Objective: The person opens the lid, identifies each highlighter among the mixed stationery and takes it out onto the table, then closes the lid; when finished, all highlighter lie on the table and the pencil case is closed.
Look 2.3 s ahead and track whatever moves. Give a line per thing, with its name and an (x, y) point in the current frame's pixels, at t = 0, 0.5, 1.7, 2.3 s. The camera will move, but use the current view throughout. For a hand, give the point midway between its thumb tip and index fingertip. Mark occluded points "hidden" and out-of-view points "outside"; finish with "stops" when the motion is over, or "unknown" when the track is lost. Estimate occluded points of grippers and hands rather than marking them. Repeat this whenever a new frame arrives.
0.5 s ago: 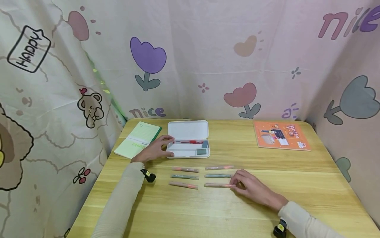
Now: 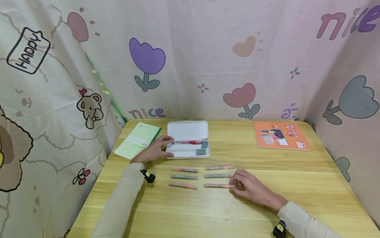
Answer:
left hand: (169, 147) (169, 147) (169, 148) (158, 134)
right hand: (227, 190) (223, 160) (204, 132) (203, 134)

